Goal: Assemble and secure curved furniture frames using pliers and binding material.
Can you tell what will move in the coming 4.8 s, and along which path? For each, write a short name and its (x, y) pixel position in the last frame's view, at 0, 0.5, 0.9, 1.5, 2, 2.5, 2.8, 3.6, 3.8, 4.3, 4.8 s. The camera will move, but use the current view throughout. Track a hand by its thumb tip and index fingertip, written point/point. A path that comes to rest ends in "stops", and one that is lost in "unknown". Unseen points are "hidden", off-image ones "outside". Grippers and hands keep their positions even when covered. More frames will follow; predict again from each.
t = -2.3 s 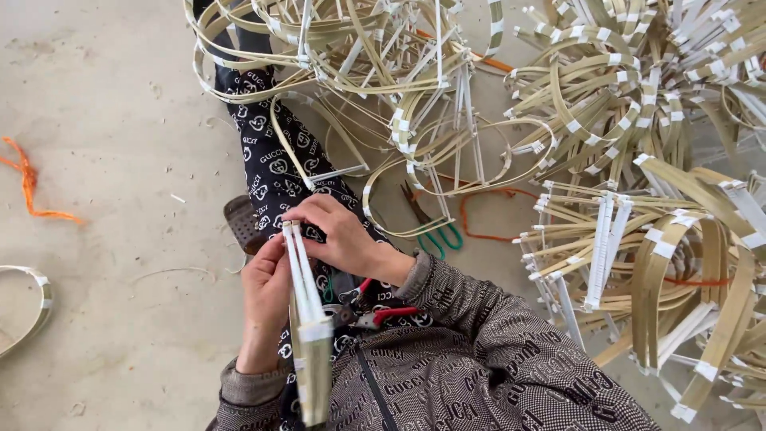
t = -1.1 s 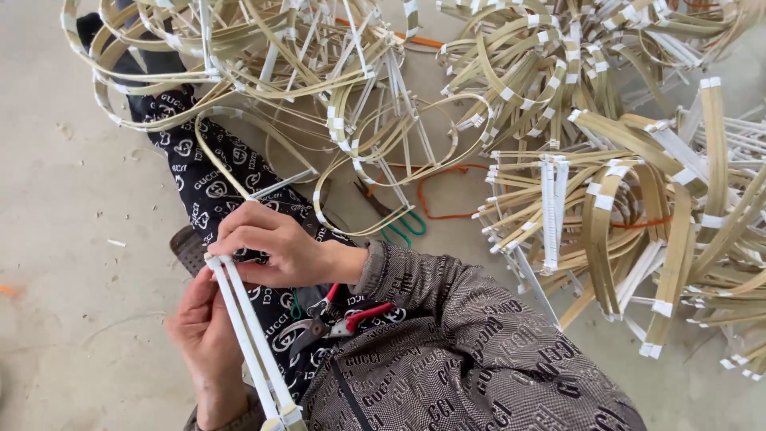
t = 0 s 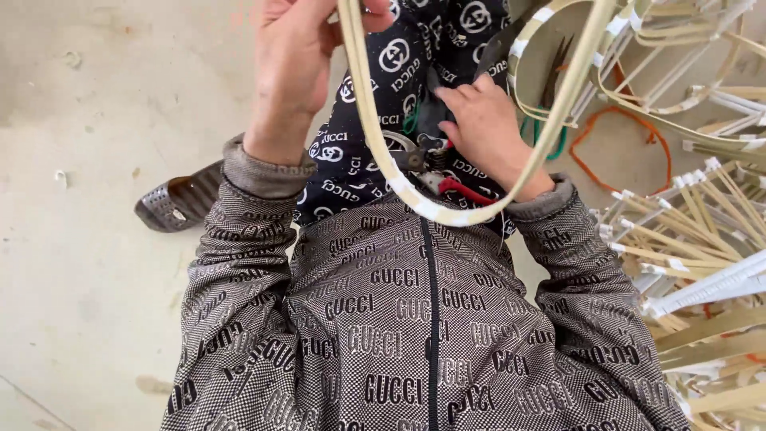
curved bamboo frame with white crossbar: (467, 102) (485, 110) (511, 136) (515, 148) (508, 137) (357, 81) (401, 58) (493, 66) (485, 60) (492, 67) (500, 87)
dark gray cloth: (433, 110) (496, 70) (413, 47) (412, 230) (395, 93) (566, 47) (538, 39) (472, 19) (480, 16) (500, 8) outside
left hand: outside outside/(381, 5) (377, 18)/outside (393, 36)/(428, 17) (355, 28)/(406, 9) (167, 20)/outside (346, 98)/outside (432, 112)/(448, 99) (434, 132)/(449, 115) (442, 132)/(465, 116) (390, 19)/(417, 9)
right hand: (443, 128)/(439, 95) (527, 80)/(526, 61) (419, 57)/(452, 14) (421, 234)/(405, 217) (405, 102)/(401, 75) (573, 55)/(575, 36) (417, 77)/(436, 37) (450, 30)/(459, 8) outside outside outside

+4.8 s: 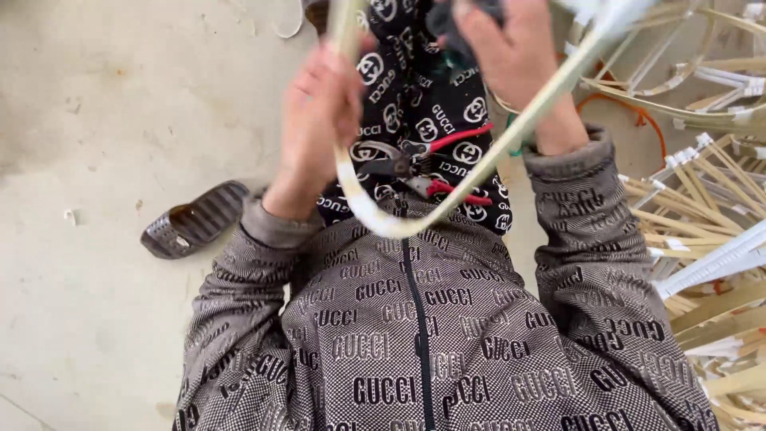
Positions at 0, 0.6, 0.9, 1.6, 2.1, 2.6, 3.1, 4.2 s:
curved bamboo frame with white crossbar: (455, 108) (401, 151) (426, 165) (381, 147) (380, 75) (346, 25) outside hidden
dark gray cloth: (461, 26) (360, 70) (373, 57) (401, 50) (368, 33) outside outside (296, 209)
left hand: (340, 60)/(366, 45) (296, 183)/(326, 154) (344, 188)/(363, 158) (291, 183)/(318, 147) (328, 140)/(341, 123) (255, 113)/(288, 136) (248, 104)/(265, 65) unknown
right hand: (462, 4)/(458, 7) (358, 87)/(356, 45) (351, 67)/(355, 52) (391, 60)/(392, 39) (362, 67)/(367, 55) outside outside (322, 204)/(315, 182)

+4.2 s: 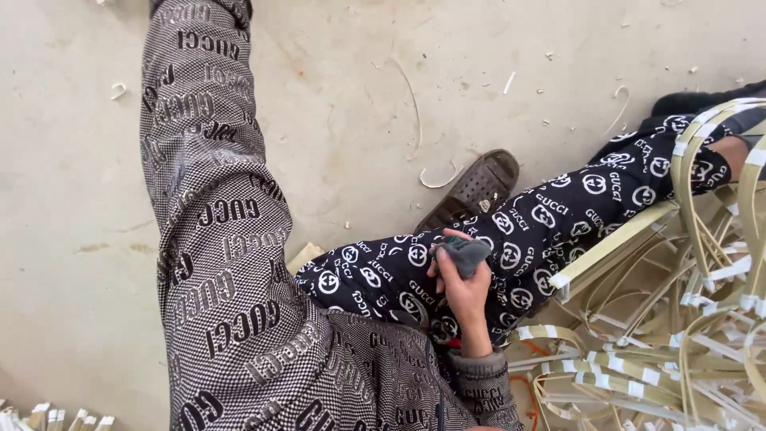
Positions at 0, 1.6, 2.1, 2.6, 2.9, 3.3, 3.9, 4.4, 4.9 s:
curved bamboo frame with white crossbar: hidden hidden (305, 52) (578, 199) (559, 223) (620, 285) (513, 229) (493, 241) (468, 273)
bunch of bamboo arch frames: hidden hidden (362, 114) (580, 138) stops
dark gray cloth: (464, 254) (460, 243) (488, 277) (579, 280) stops
red-handled cutting pliers: (457, 284) (457, 284) (457, 284) (457, 284) (457, 284) (457, 284) (457, 284) (458, 261) (535, 272)
right hand: (441, 251)/(447, 232) (437, 237)/(442, 219) (460, 270)/(476, 240) (654, 312)/(668, 273) (606, 288)/(605, 263) (643, 272)/(637, 248) (535, 234)/(535, 217) (464, 303)/(499, 255) (541, 298)/(571, 274)

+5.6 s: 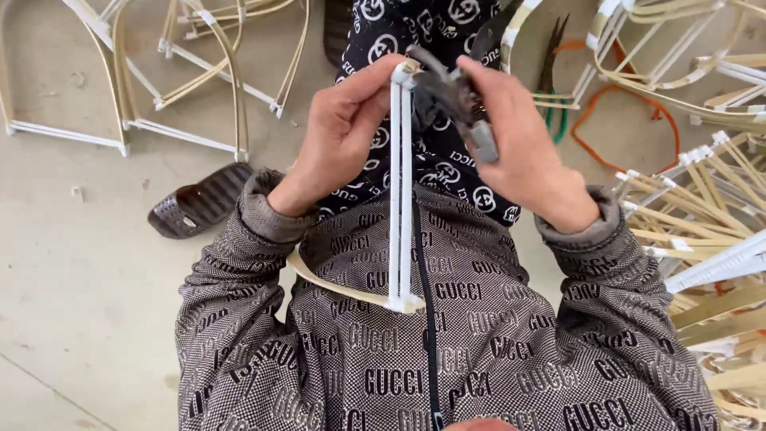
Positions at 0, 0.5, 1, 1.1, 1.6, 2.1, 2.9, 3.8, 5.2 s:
curved bamboo frame with white crossbar: (389, 198) (406, 104) (377, 144) (359, 150) (379, 224) (378, 239) (371, 213) (382, 224) (349, 139)
red-handled cutting pliers: (461, 105) (498, 89) (463, 90) (482, 82) (488, 114) (467, 123) (497, 117) (450, 130) (448, 160)
left hand: (391, 97)/(404, 61) (300, 127)/(253, 36) (429, 75)/(431, 29) (421, 82)/(426, 40) (406, 112)/(428, 89) (405, 116)/(426, 99) (396, 110)/(416, 88) (403, 126)/(424, 107) (264, 43)/(266, 64)
right hand: (469, 122)/(477, 58) (453, 111)/(458, 43) (421, 104)/(421, 80) (440, 107)/(441, 75) (467, 139)/(469, 111) (487, 127)/(479, 105) (478, 126)/(475, 86) (454, 160)/(454, 88) (446, 123)/(442, 90)

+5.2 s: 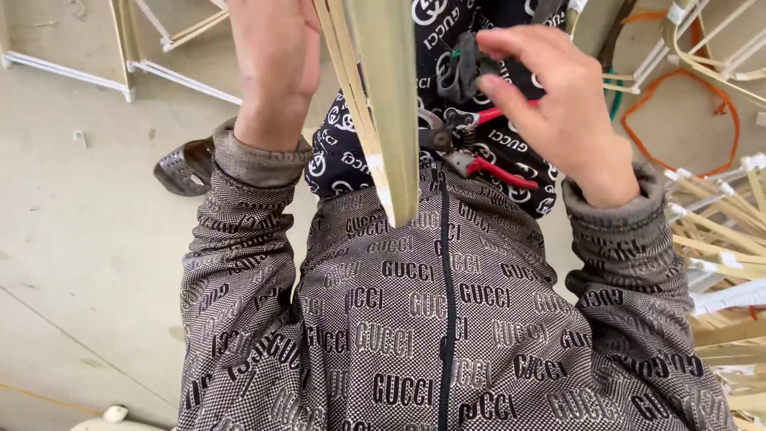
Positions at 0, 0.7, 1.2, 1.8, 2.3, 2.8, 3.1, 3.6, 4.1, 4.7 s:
curved bamboo frame with white crossbar: (377, 96) (408, 99) (447, 77) (471, 84) (559, 118) (543, 138) (488, 127) (562, 156) (523, 110) (530, 116)
dark-bladed knife: (548, 12) hidden hidden (535, 136) (525, 130) (450, 167) (537, 155) (450, 164) (470, 156) (477, 153)
left hand: outside outside (379, 82)/(398, 46) (399, 71)/(423, 68) (413, 120)/(444, 113) (408, 118)/(431, 108) (379, 162)/(399, 162) (413, 113)/(436, 111) (391, 130)/(410, 126) (398, 135)/(414, 132)

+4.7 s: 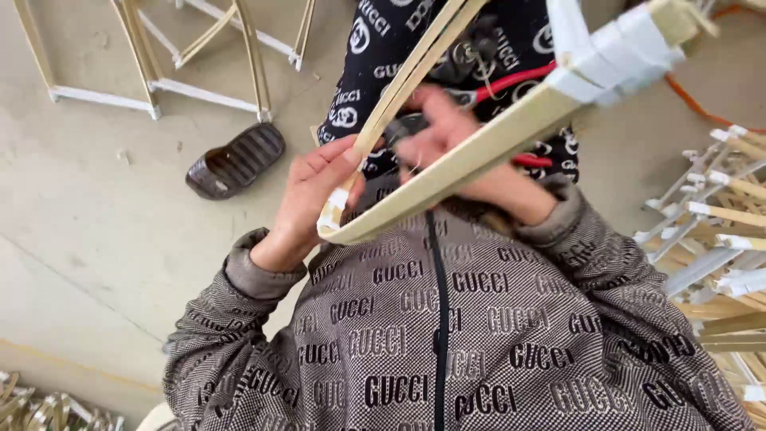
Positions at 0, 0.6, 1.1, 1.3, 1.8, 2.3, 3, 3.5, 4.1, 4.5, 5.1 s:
curved bamboo frame with white crossbar: (491, 114) (436, 145) (469, 113) (474, 111) (518, 122) (450, 170) (418, 146) (471, 158) (445, 225) (477, 185) (428, 210)
dark-bladed knife: (443, 162) (502, 157) (468, 150) (468, 148) (419, 183) (473, 162) (477, 149) (460, 170) (481, 169) (422, 198) (472, 164)
left hand: (356, 161)/(377, 151) (344, 194)/(365, 186) (352, 176)/(373, 167) (355, 163)/(376, 153) (364, 140)/(389, 134) (347, 187)/(371, 185) (344, 187)/(367, 185) (358, 145)/(381, 140) (342, 191)/(364, 186) (359, 168)/(382, 163) (330, 199)/(352, 198)
right hand: (407, 144)/(404, 93) (473, 90)/(461, 72) (429, 111)/(420, 102) (440, 107)/(435, 91) (391, 162)/(389, 126) (448, 114)/(440, 103) (458, 107)/(456, 91) (431, 133)/(428, 86) (458, 125)/(456, 113) (399, 175)/(393, 147) (438, 120)/(427, 105)

